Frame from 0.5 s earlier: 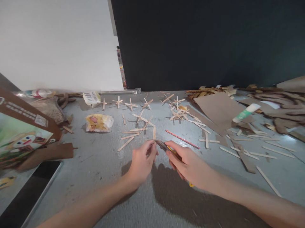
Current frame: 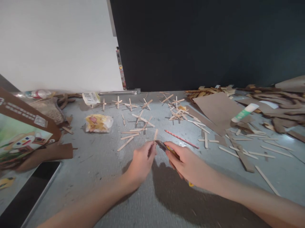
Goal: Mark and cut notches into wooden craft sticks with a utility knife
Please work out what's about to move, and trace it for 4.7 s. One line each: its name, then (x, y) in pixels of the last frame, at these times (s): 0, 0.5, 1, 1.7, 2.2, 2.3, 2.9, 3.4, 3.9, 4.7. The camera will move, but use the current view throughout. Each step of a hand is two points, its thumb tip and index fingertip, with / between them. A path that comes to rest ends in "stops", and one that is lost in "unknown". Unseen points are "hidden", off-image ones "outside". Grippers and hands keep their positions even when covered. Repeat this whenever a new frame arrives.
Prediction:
yellow utility knife: (173, 155) (171, 157) (178, 165) (178, 143) (177, 147) (177, 147) (181, 139) (183, 138) (181, 140) (181, 143)
wooden craft stick: (156, 137) (156, 138) (155, 137) (163, 144) (163, 148) (163, 148) (165, 145) (164, 132) (162, 136) (160, 136)
wooden craft stick: (125, 144) (125, 144) (125, 144) (125, 144) (125, 144) (125, 144) (125, 144) (131, 141) (160, 148) (158, 143)
left hand: (156, 146)/(156, 153) (156, 147)/(155, 156) (157, 145)/(157, 153) (164, 149)/(167, 153) (163, 149)/(160, 161) (163, 148)/(161, 160) (144, 137)/(146, 142) (126, 146)/(121, 148) (157, 147)/(158, 154) (156, 143)/(155, 152)
right hand: (166, 153)/(166, 159) (164, 153)/(166, 159) (163, 151)/(160, 153) (165, 139)/(168, 144) (163, 144)/(169, 152) (163, 143)/(168, 151) (170, 135)/(173, 139) (172, 131)/(173, 136) (170, 135)/(170, 138) (168, 140)/(169, 143)

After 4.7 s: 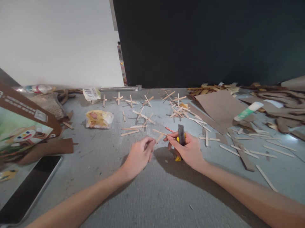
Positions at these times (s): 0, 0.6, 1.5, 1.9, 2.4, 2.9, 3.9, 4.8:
yellow utility knife: (181, 140) (180, 142) (175, 146) (176, 136) (175, 138) (181, 144) hidden (210, 129)
red pencil: (170, 130) (170, 130) (170, 130) (170, 130) (170, 130) (170, 130) (174, 131) (186, 140)
wooden craft stick: (160, 133) (159, 134) (162, 141) (160, 137) (155, 134) stops
wooden craft stick: (158, 140) (158, 140) (160, 140) (158, 145) (142, 148) (142, 148) (142, 148) hidden
wooden craft stick: (130, 133) (130, 133) (130, 133) (130, 133) (130, 133) (131, 133) (171, 140) (166, 139)
left hand: (156, 140)/(155, 149) (158, 142)/(157, 148) (162, 144)/(161, 148) (156, 148)/(156, 150) (129, 136)/(129, 134) (126, 133)/(123, 138) (165, 142)/(167, 144) (166, 150)/(168, 135)
right hand: (168, 137)/(169, 140) (167, 140)/(166, 142) (168, 143)/(169, 147) (168, 135)/(169, 139) (163, 138)/(161, 134) (175, 142)/(177, 146) (177, 134)/(175, 130) (180, 133)/(175, 133)

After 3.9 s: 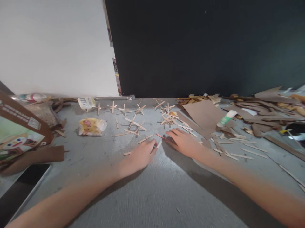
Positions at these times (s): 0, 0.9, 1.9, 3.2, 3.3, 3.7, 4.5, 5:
red pencil: (161, 137) (173, 148) (170, 135) (177, 140) (175, 141) (173, 144) stops
wooden craft stick: (159, 145) (154, 142) (151, 135) (151, 143) (151, 141) (152, 141) (152, 144) (152, 144)
left hand: (156, 148)/(158, 150) (156, 156)/(159, 142) (152, 147)/(149, 153) (154, 152)/(155, 143) stops
right hand: (168, 140)/(166, 137) (170, 140)/(166, 140) (167, 134)/(166, 135) (169, 136)/(159, 139) (166, 138)/(157, 141) (156, 148)/(159, 151) stops

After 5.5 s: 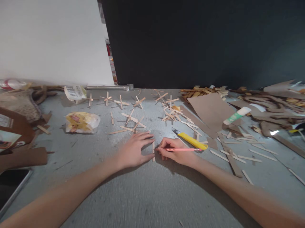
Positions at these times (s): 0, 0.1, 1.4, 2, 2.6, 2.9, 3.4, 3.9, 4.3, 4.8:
red pencil: (178, 149) (178, 149) (181, 149) (182, 156) (178, 155) stops
wooden craft stick: (153, 151) (154, 151) (152, 151) (150, 148) stops
left hand: (154, 155)/(155, 141) (154, 155)/(155, 141) (152, 153)/(151, 146) (155, 169)/(154, 154) (155, 169)/(156, 152) stops
right hand: (157, 150)/(162, 153) (157, 150)/(162, 153) (160, 143)/(163, 146) (162, 147)/(159, 147) (157, 151)/(158, 154) stops

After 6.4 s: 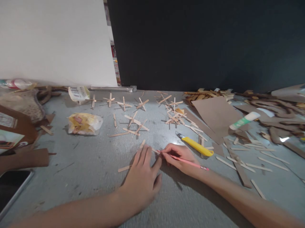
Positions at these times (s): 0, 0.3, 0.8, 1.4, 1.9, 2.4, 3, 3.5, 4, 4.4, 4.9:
red pencil: (183, 160) (191, 151) (187, 157) stops
left hand: (156, 172)/(161, 158) (155, 170)/(166, 162) (155, 165)/(160, 165) stops
right hand: (162, 154)/(162, 157) (170, 146)/(171, 150) (165, 155)/(170, 159) stops

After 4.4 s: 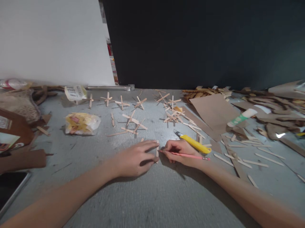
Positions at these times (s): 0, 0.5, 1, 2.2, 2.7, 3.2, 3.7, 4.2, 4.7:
red pencil: (184, 155) (184, 155) (186, 156) (187, 154) (187, 155) (182, 161) stops
left hand: (152, 162)/(159, 164) (152, 163)/(158, 164) (152, 162)/(158, 163) (156, 164)/(161, 155) (155, 164)/(156, 158) (153, 163)/(154, 158) stops

